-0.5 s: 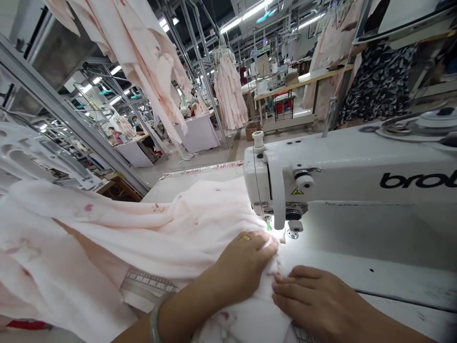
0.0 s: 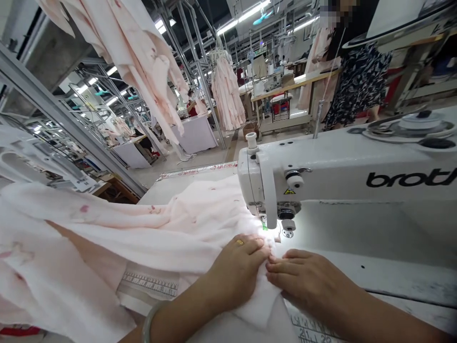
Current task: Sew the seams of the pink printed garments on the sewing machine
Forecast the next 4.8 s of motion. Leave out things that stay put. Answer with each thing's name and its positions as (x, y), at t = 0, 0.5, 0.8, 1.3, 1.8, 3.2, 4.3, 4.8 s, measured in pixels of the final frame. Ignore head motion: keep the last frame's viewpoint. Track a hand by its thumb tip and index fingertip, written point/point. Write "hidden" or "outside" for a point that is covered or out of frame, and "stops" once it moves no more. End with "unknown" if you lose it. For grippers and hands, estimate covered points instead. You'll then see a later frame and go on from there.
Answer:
large pink printed garment: (168, 233) (172, 224) (170, 229) (165, 223) (169, 225) (169, 220) stops
left hand: (261, 262)/(272, 257) (257, 233)/(260, 237) (273, 268)/(265, 254) (250, 228)/(235, 244) (268, 258)/(256, 248) (255, 246)/(266, 244) (261, 248)/(264, 246) (257, 239)/(262, 240)
right hand: (275, 274)/(270, 288) (268, 251)/(264, 261) (277, 245)/(273, 253) (274, 262)/(265, 261) (281, 265)/(276, 277) (279, 247)/(269, 239) (279, 244)/(268, 245) (280, 252)/(277, 257)

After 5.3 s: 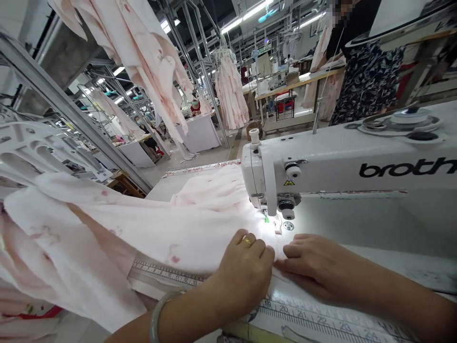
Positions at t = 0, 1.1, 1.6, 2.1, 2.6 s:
large pink printed garment: (175, 227) (177, 221) (178, 222) (178, 221) (179, 213)
left hand: (262, 257)/(266, 263) (267, 257)/(264, 264) (269, 264)/(268, 265) (263, 270)/(271, 259) (256, 236)/(267, 228)
right hand: (281, 268)/(289, 280) (281, 276)/(281, 285) (284, 271)/(288, 282) (281, 265)/(278, 276) (279, 244)/(269, 230)

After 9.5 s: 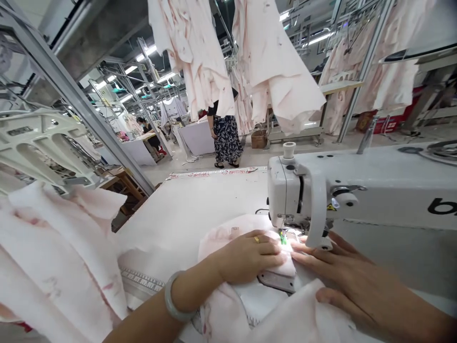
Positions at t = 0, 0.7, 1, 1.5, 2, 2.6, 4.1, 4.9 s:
small curved pink fabric piece: (232, 286) (233, 287) (232, 287) (231, 287) (231, 286) (231, 279) (224, 274) (219, 276)
left hand: (271, 260)/(285, 264) (282, 275)/(279, 260) (279, 259)/(279, 259) (282, 257)/(276, 258) (282, 266)/(282, 268) (275, 262)/(284, 257) (261, 243)/(268, 231) (273, 286)/(252, 275)
right hand: (311, 290)/(289, 252) (307, 282)/(287, 262) (286, 266)/(299, 276) (291, 263)/(290, 254) (302, 262)/(292, 269) (299, 275)/(286, 256) (309, 297)/(303, 298) outside/(285, 325)

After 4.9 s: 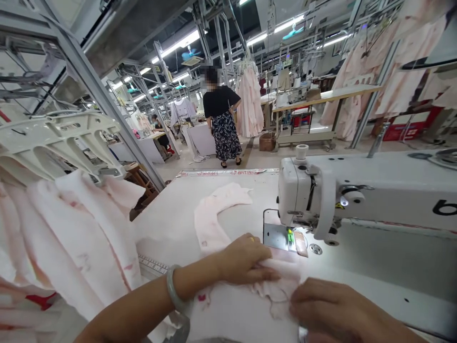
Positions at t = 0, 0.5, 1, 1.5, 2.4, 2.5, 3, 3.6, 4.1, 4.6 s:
small curved pink fabric piece: (228, 267) (235, 255) (237, 254) (238, 253) (240, 250) (239, 249) (239, 249) (241, 246) (238, 244) (219, 276)
left hand: (280, 280)/(259, 269) (283, 256)/(280, 244) (281, 261)/(292, 255) (280, 259)/(289, 250) (280, 254)/(293, 255) (282, 254)/(293, 252) (270, 244)/(278, 247) (270, 242)/(287, 245) (275, 243)/(286, 235) (208, 279)/(200, 290)
right hand: (312, 332)/(291, 314) (304, 292)/(289, 264) (300, 281)/(289, 253) (302, 276)/(292, 252) (309, 269)/(295, 258) (310, 269)/(293, 254) (308, 268)/(292, 252) (303, 272)/(293, 251) (309, 263)/(298, 249) outside/(270, 308)

